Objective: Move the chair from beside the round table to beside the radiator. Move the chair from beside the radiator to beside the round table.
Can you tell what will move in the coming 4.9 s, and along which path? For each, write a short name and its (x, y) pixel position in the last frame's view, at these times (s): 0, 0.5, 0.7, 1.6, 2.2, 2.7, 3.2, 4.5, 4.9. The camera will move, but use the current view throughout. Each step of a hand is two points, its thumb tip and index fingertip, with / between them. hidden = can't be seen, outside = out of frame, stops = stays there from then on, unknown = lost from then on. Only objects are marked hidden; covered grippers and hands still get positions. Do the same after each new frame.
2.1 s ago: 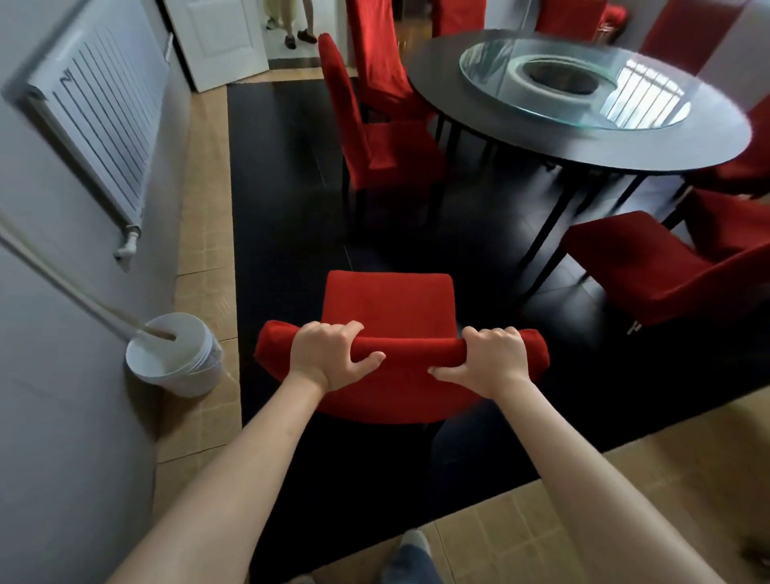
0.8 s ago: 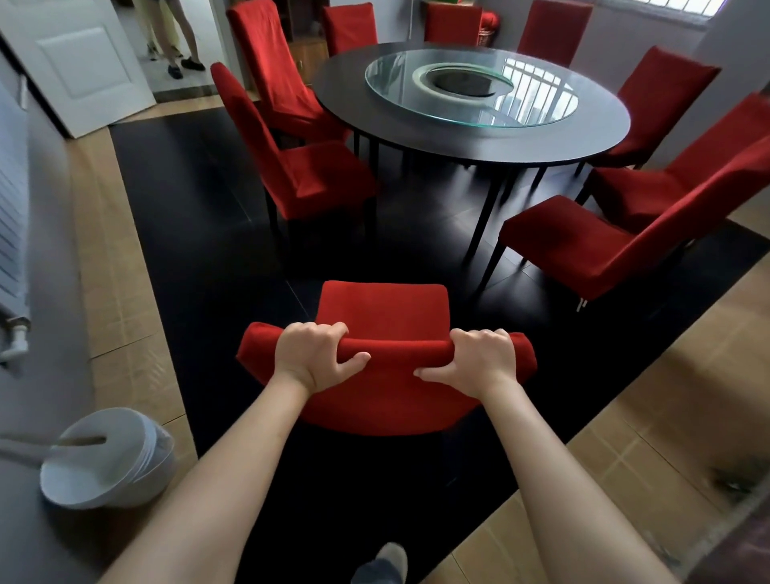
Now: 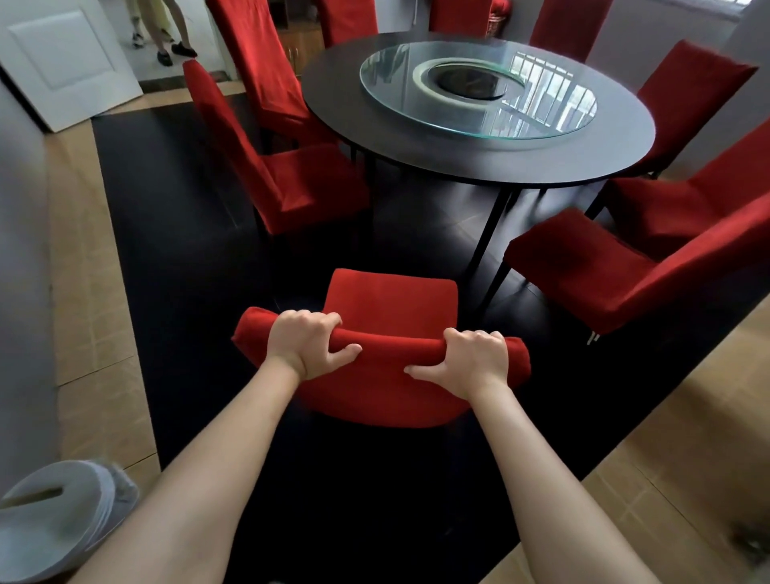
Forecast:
red covered dining chair: (387, 355) (377, 297) (367, 273) (364, 215) (386, 199) (394, 193) (391, 201) (371, 265) (371, 265)
left hand: (359, 341)/(333, 326) (354, 280)/(331, 272) (345, 257)/(325, 252) (349, 199)/(333, 200) (371, 183)/(353, 185) (378, 178)/(361, 179) (377, 181)/(365, 172) (557, 252)/(560, 218) (675, 281)/(666, 249)
right hand: (404, 367)/(451, 354) (391, 306)/(435, 298) (379, 281)/(423, 278) (376, 221)/(415, 224) (396, 204)/(433, 209) (404, 197)/(439, 203) (405, 201)/(437, 203) (625, 311)/(683, 286) (728, 323)/outside

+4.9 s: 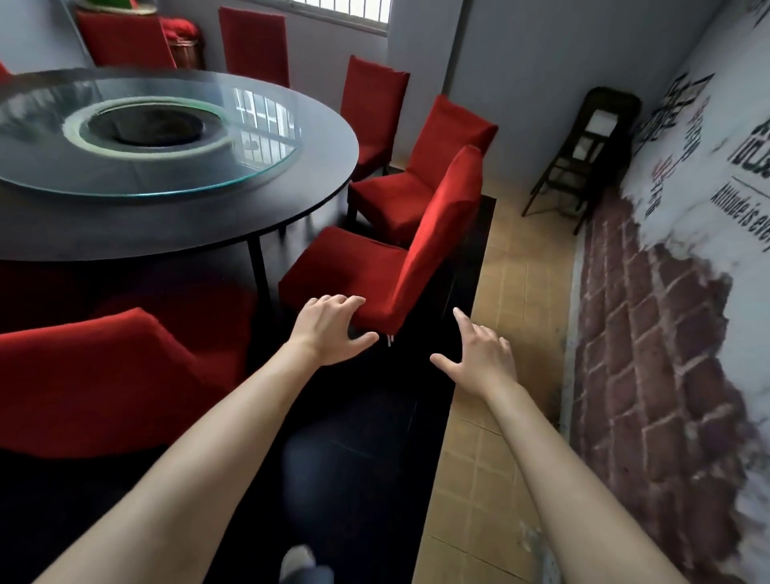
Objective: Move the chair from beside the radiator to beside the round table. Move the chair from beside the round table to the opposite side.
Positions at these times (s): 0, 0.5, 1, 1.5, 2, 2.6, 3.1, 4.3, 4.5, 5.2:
red covered dining chair: (391, 263) (391, 263) (391, 263) (396, 254) (396, 252) (385, 256) (381, 256) (378, 259) (379, 263) (326, 307)
left hand: (376, 332)/(361, 296) (445, 240)/(430, 219) (487, 197)/(471, 180) (486, 185)/(464, 173) (472, 177)/(447, 170) (469, 182)/(445, 197) (464, 179)/(438, 197) (449, 180)/(427, 183) (457, 170)/(435, 171) (498, 134)/(482, 129)
right hand: (431, 352)/(458, 304) (480, 266)/(503, 236) (510, 219)/(519, 192) (496, 188)/(491, 159) (479, 179)/(462, 152) (476, 178)/(454, 169) (469, 180)/(453, 171) (466, 177)/(450, 156) (475, 169)/(462, 146) (515, 140)/(507, 119)

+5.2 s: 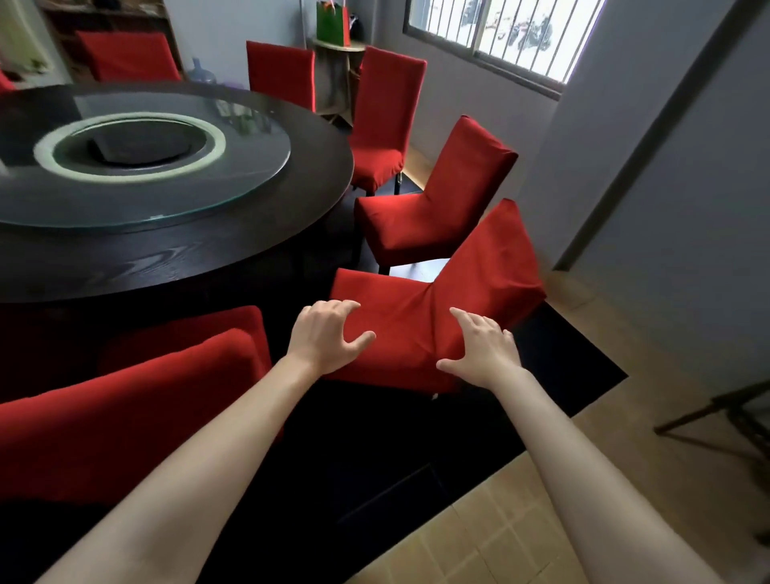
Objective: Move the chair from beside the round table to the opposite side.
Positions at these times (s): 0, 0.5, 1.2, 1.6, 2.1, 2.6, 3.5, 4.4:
red covered dining chair: (439, 311) (439, 311) (439, 311) (439, 311) (439, 311) (441, 293) (434, 302) (415, 300)
left hand: (372, 332)/(355, 302) (473, 300)/(457, 278) (528, 247)/(508, 232) (538, 246)/(511, 235) (527, 241)/(501, 236) (524, 247)/(498, 251) (526, 252)/(499, 270) (498, 251)/(466, 265)
right hand: (435, 359)/(454, 302) (511, 314)/(522, 268) (553, 262)/(551, 227) (556, 248)/(537, 216) (540, 245)/(516, 217) (527, 243)/(496, 221) (526, 243)/(495, 232) (508, 246)/(486, 231)

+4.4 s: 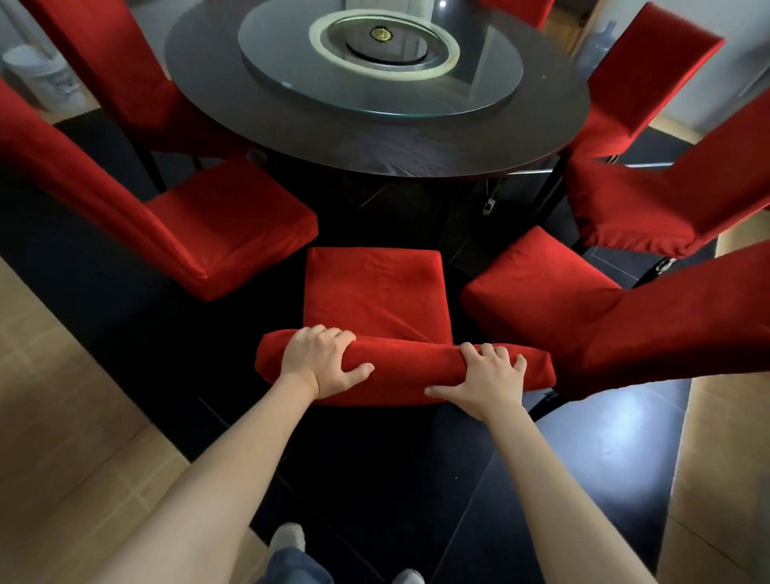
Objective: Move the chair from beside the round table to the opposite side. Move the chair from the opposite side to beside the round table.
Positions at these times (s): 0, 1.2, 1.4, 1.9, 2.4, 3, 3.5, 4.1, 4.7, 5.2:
red covered dining chair: (391, 343) (385, 323) (384, 322) (388, 322) (383, 318) stops
red covered dining chair: (608, 319) (608, 319) (608, 319) (608, 319) (608, 319) (608, 319) (608, 319) (608, 319) (608, 319) (630, 304)
left hand: (370, 360)/(349, 335) (334, 308)/(324, 289) (334, 307)/(326, 288) (345, 305)/(334, 286) (359, 310)/(348, 286) (553, 330)/(532, 303) (722, 316)/(698, 288) outside outside outside/(757, 288)
right hand: (424, 386)/(460, 347) (380, 347)/(424, 321) (382, 348)/(424, 320) (393, 345)/(435, 314) (412, 341)/(448, 310) (622, 381)/(654, 354) outside outside outside outside

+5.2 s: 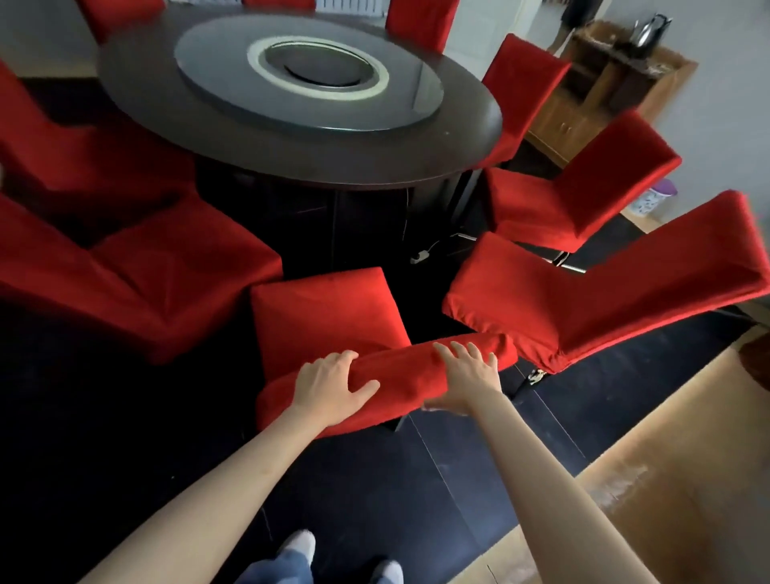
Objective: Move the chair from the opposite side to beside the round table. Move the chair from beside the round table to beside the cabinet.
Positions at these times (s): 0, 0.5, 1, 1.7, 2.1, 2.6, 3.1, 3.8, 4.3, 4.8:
red covered dining chair: (367, 361) (361, 364) (369, 373) (379, 378) (379, 366) (381, 360) (380, 357) (367, 345) stops
left hand: (376, 378)/(354, 351) (375, 384)/(345, 364) (374, 400)/(347, 376) (372, 403)/(349, 375) (372, 378)/(349, 355) (375, 365)/(352, 343) (376, 362)/(354, 340) (430, 353)/(414, 321) (597, 349)/(577, 318) (713, 300)/(690, 275)
right hand: (420, 404)/(436, 337) (425, 402)/(430, 343) (421, 424)/(440, 371) (418, 433)/(442, 380) (415, 410)/(439, 360) (418, 398)/(440, 349) (419, 393)/(445, 340) (508, 395)/(547, 349) (668, 391)/(707, 347) (756, 341)/outside

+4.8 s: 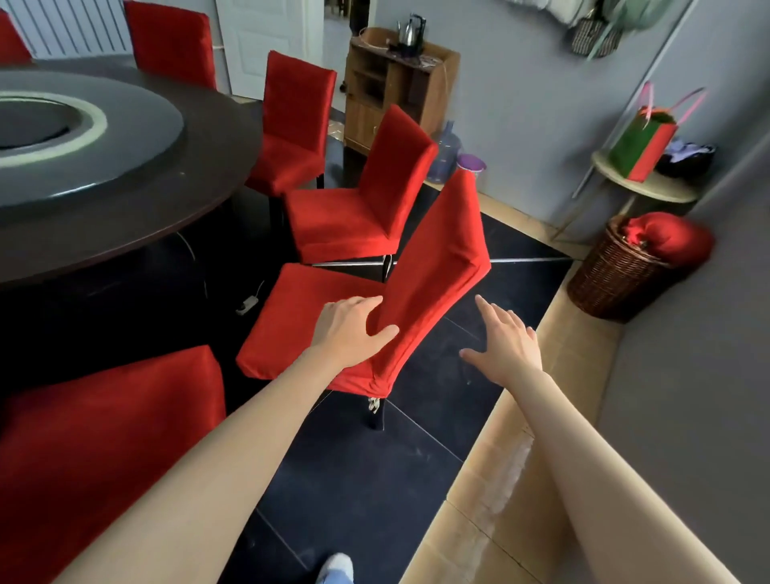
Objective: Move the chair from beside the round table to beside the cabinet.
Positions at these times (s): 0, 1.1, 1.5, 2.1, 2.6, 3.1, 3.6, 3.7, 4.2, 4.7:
red covered dining chair: (379, 307) (379, 307) (379, 307) (386, 290) (397, 283) (414, 276) (416, 269) (415, 268) (420, 259) (436, 251)
left hand: (394, 323)/(378, 294) (495, 223)/(465, 209) (482, 214)/(451, 201) (463, 215)/(433, 219) (468, 220)/(441, 232) (477, 223)/(448, 230) (466, 221)/(436, 229) (464, 220)/(432, 229) (460, 215)/(426, 227) (455, 218)/(427, 226)
right hand: (460, 347)/(481, 290) (518, 236)/(512, 202) (493, 214)/(480, 182) (474, 209)/(444, 190) (479, 210)/(452, 200) (489, 216)/(463, 203) (480, 215)/(452, 204) (475, 217)/(449, 204) (465, 215)/(443, 199) (468, 210)/(451, 179)

